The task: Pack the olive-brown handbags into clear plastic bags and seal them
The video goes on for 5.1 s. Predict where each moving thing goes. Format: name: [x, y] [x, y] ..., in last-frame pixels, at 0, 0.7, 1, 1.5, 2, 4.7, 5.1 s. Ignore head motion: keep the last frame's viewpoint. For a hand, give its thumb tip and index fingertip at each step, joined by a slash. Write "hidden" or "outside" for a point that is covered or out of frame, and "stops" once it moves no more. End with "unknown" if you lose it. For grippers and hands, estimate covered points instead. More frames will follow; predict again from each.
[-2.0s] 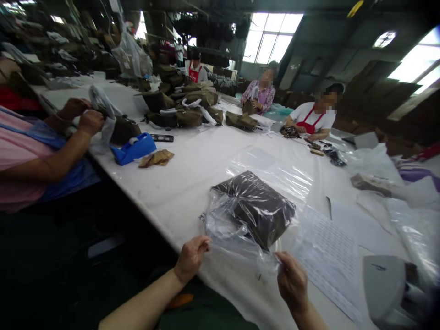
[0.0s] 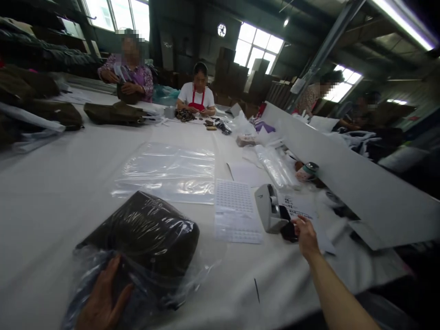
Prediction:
olive-brown handbag: [144, 243] [146, 243] [150, 251] [139, 262] [130, 251] hidden hidden
clear plastic bag: [141, 266] [141, 267] [143, 277] [134, 289] [118, 283] hidden hidden
left hand: [128, 283]/[117, 258] [130, 283]/[126, 259] [131, 287]/[128, 262] [130, 295]/[126, 266] [22, 322]/[42, 310] unknown
right hand: [297, 218]/[299, 216] [282, 241]/[293, 246] [202, 233]/[213, 237] [119, 257]/[124, 241] outside [241, 288]/[237, 282] [235, 228]/[242, 216]

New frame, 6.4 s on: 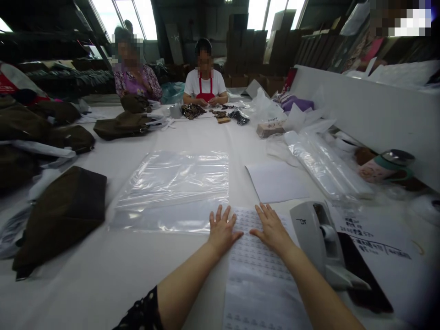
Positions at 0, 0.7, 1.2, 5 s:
sheet of white labels: [260, 266] [264, 244] [271, 250] [262, 245]
left hand: [242, 235]/[238, 217] [249, 240]/[240, 229] [248, 231]/[247, 234] unknown
right hand: [253, 229]/[255, 206] [278, 248]/[274, 248] [286, 258]/[280, 256] unknown

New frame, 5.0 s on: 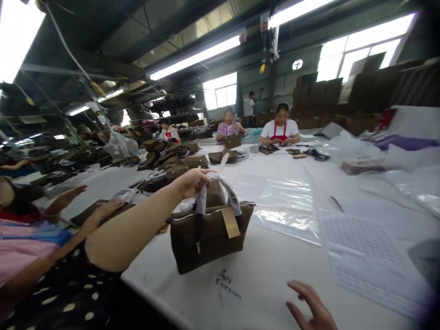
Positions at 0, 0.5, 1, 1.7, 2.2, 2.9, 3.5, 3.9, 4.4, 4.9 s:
olive-brown handbag with tag: [210, 234] [262, 281] [258, 264] outside [268, 277] [273, 284] [272, 288] [270, 281] [272, 265] [272, 265]
clear plastic bag: [282, 204] [282, 204] [282, 204] [282, 204] [282, 204] [282, 204] [282, 204] [282, 204] [282, 204] [264, 195]
left hand: [210, 183]/[218, 175] [265, 234]/[275, 217] [261, 262]/[278, 242] [234, 281]/[223, 257] [257, 295]/[244, 255] [248, 274]/[252, 255] [259, 271]/[261, 250] [258, 272]/[260, 250] [247, 193]/[248, 190] [254, 205]/[255, 208]

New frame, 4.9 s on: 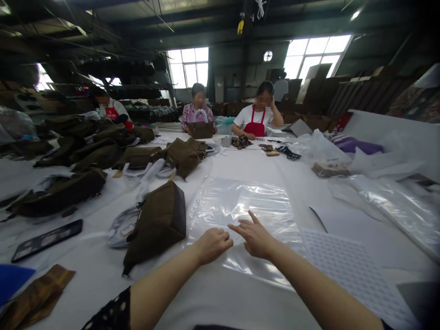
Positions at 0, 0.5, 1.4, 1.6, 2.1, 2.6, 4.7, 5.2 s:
olive-brown handbag with tag: [223, 327] [223, 327] [223, 327] [223, 327] [223, 327] [223, 327] outside outside
clear plastic bag: [241, 220] [242, 234] [251, 238] [249, 239] [248, 237] [246, 238] [260, 281] [256, 274]
left hand: [227, 243]/[228, 246] [197, 286]/[198, 295] [202, 234]/[204, 234] [197, 303]/[196, 310] [199, 291]/[189, 292] [188, 294]/[184, 302] outside outside
right hand: [250, 239]/[236, 228] [295, 295]/[291, 301] [308, 255]/[307, 260] [320, 322]/outside [303, 326]/[303, 325] [303, 325]/[321, 329] unknown

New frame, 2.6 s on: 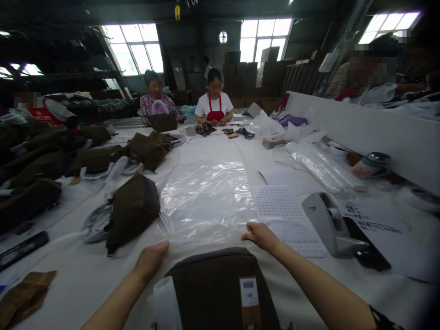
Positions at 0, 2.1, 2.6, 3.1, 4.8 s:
olive-brown handbag with tag: [219, 291] [227, 312] [230, 307] [228, 308] [226, 308]
clear plastic bag: [206, 202] [208, 217] stops
left hand: [167, 250]/[164, 255] [220, 268]/[221, 273] [232, 261]/[232, 263] [225, 251]/[225, 254] [226, 261]/[227, 267]

